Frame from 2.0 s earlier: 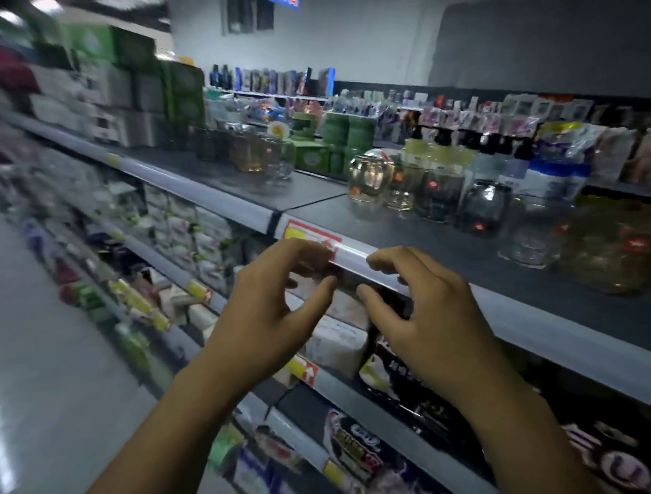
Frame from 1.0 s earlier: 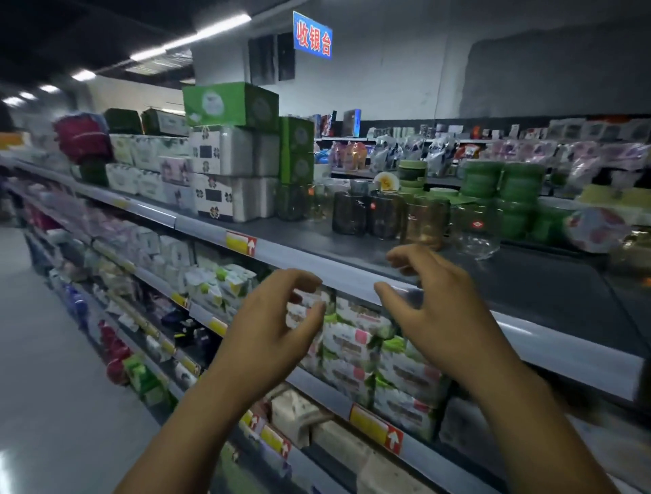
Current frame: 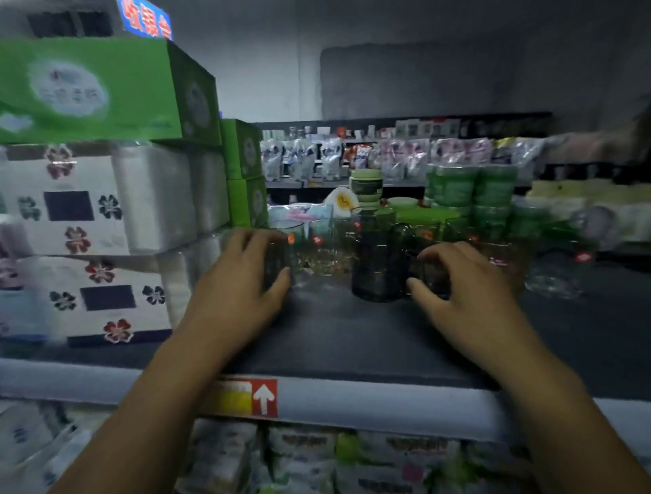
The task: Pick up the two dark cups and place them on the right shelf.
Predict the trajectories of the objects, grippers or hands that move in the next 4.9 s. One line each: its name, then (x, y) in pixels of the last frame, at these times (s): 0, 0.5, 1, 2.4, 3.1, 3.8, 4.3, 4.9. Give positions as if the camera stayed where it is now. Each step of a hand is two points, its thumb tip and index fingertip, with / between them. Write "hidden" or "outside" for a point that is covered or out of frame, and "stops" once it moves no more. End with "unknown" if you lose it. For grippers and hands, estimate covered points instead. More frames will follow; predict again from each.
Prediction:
smoky gray faceted glass cup: (273, 263) (278, 267) (281, 286) (536, 289) outside outside outside outside
dark glass mug with cherry label: (379, 263) (377, 266) (388, 280) outside outside outside outside outside
left hand: (289, 271)/(280, 238) (278, 259)/(281, 246) (308, 297)/(258, 229) (620, 313)/(530, 259) outside outside outside outside
right hand: (409, 283)/(416, 264) (399, 262)/(408, 269) (416, 274)/(416, 283) outside outside outside outside outside

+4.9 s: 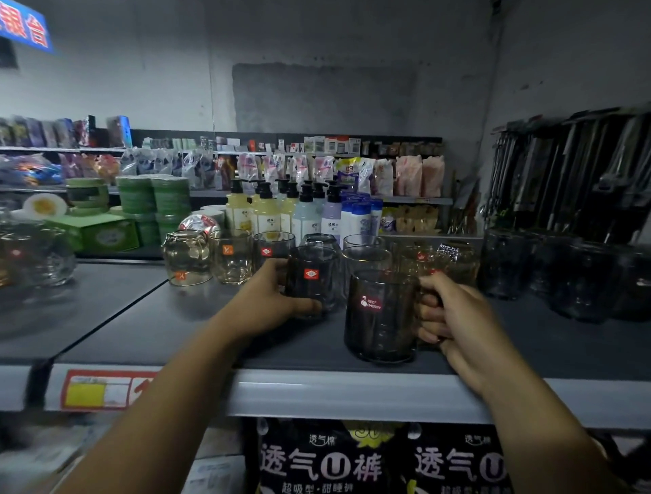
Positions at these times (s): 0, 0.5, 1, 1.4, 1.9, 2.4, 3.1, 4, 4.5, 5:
dark glass mug with cherry label: (381, 315) (383, 315) (405, 298) (576, 338) outside outside outside outside outside hidden
left hand: (319, 312)/(295, 270) (321, 304)/(301, 267) (360, 261)/(344, 233) (631, 357)/(580, 305) outside outside outside outside outside unknown
right hand: (418, 281)/(433, 301) (419, 283)/(429, 306) (450, 270)/(465, 287) (629, 286)/outside outside outside outside outside outside outside

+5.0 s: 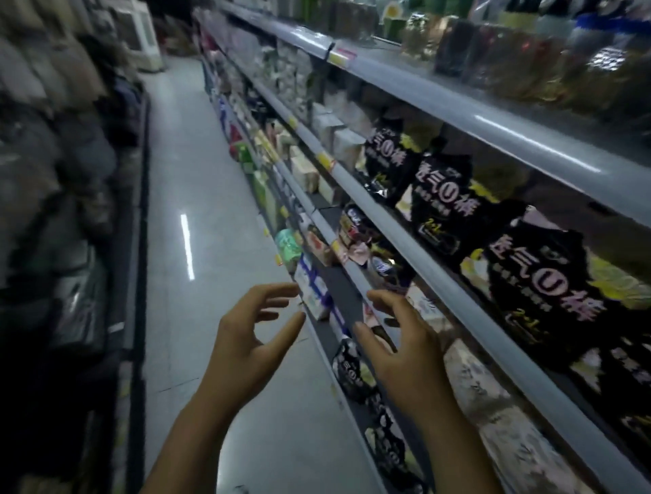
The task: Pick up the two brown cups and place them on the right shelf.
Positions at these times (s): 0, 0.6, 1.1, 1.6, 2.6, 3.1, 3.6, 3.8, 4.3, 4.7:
pale amber glass cup with orange sticker: hidden hidden hidden hidden hidden hidden hidden hidden (313, 21) (287, 6)
ribbed pale amber glass mug: hidden hidden hidden hidden hidden hidden hidden (320, 10) (319, 11) (293, 6)
left hand: (303, 314)/(299, 289) (139, 202)/(140, 186) (147, 137)/(146, 126) (175, 98)/(176, 91) (224, 34)/(230, 34) outside outside (318, 3)/outside (317, 2)/outside outside
right hand: (356, 323)/(363, 294) (190, 206)/(197, 187) (183, 139)/(186, 129) (202, 103)/(207, 98) (236, 46)/(242, 42) outside outside outside (318, 3)/(319, 4) outside

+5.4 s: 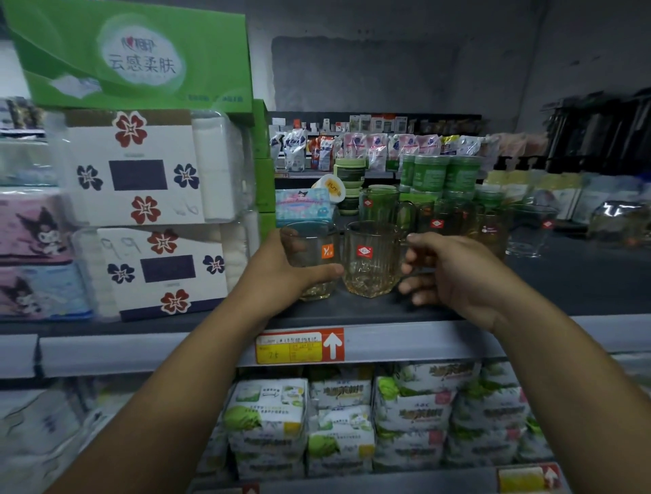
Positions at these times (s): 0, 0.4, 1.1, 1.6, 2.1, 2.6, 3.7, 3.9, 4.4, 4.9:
pale amber glass cup with orange sticker: (310, 262) (307, 246) outside outside outside outside outside outside outside outside
ribbed pale amber glass mug: (371, 260) (394, 257) outside hidden outside outside outside stops
left hand: (345, 271)/(303, 236) (342, 250)/(306, 218) outside unknown
right hand: (404, 238)/(408, 259) (433, 237)/(454, 250) unknown

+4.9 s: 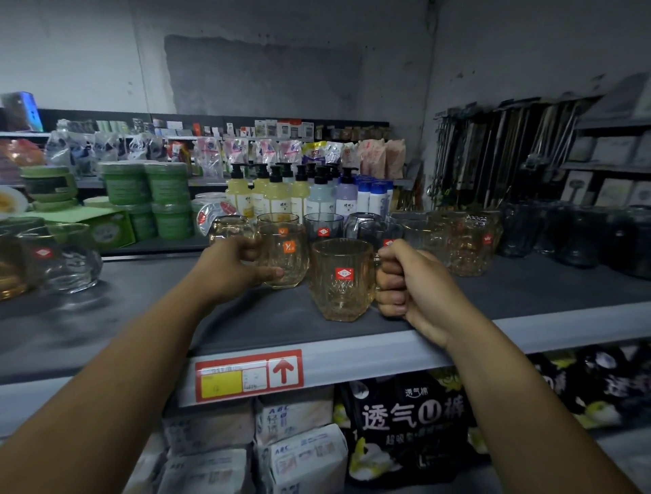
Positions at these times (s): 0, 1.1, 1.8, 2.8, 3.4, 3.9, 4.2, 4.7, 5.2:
ribbed pale amber glass mug: (343, 279) (533, 258) (548, 255) (510, 251) (503, 248) (505, 244) (505, 244) hidden hidden
left hand: (283, 277)/(263, 247) (574, 272)/(542, 235) (560, 256)/(534, 238) (492, 239)/(481, 223) (497, 242)/(488, 222) (551, 292)/(537, 267) (425, 433)/(404, 385) outside outside
right hand: (379, 254)/(408, 268) (585, 237)/(582, 220) (558, 260)/(555, 237) (525, 263)/(526, 237) (522, 258)/(519, 232) (572, 298)/(547, 266) (459, 417)/(439, 357) outside outside

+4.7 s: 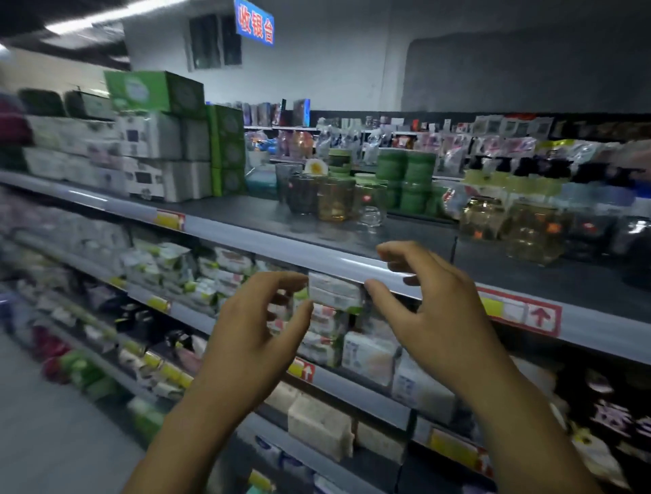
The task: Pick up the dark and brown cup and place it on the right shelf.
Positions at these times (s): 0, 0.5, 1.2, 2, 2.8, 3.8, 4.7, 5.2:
smoky gray glass cup with red sticker: (303, 195) (303, 195) (299, 193) (265, 198) (271, 202) (370, 224) (545, 226) (614, 248)
amber glass mug with cherry label: (336, 200) (336, 200) (323, 199) (281, 199) (277, 198) (412, 247) outside outside
left hand: (311, 303)/(312, 279) (244, 198)/(244, 187) (287, 183)/(295, 174) (255, 199)/(263, 160) (264, 209)/(269, 186) (368, 231)/(372, 203) (587, 239)/(558, 205) outside/(623, 228)
right hand: (370, 280)/(371, 249) (280, 202)/(284, 187) (320, 194)/(329, 183) (327, 194)/(328, 170) (315, 199)/(314, 199) (533, 246)/(508, 270) outside outside

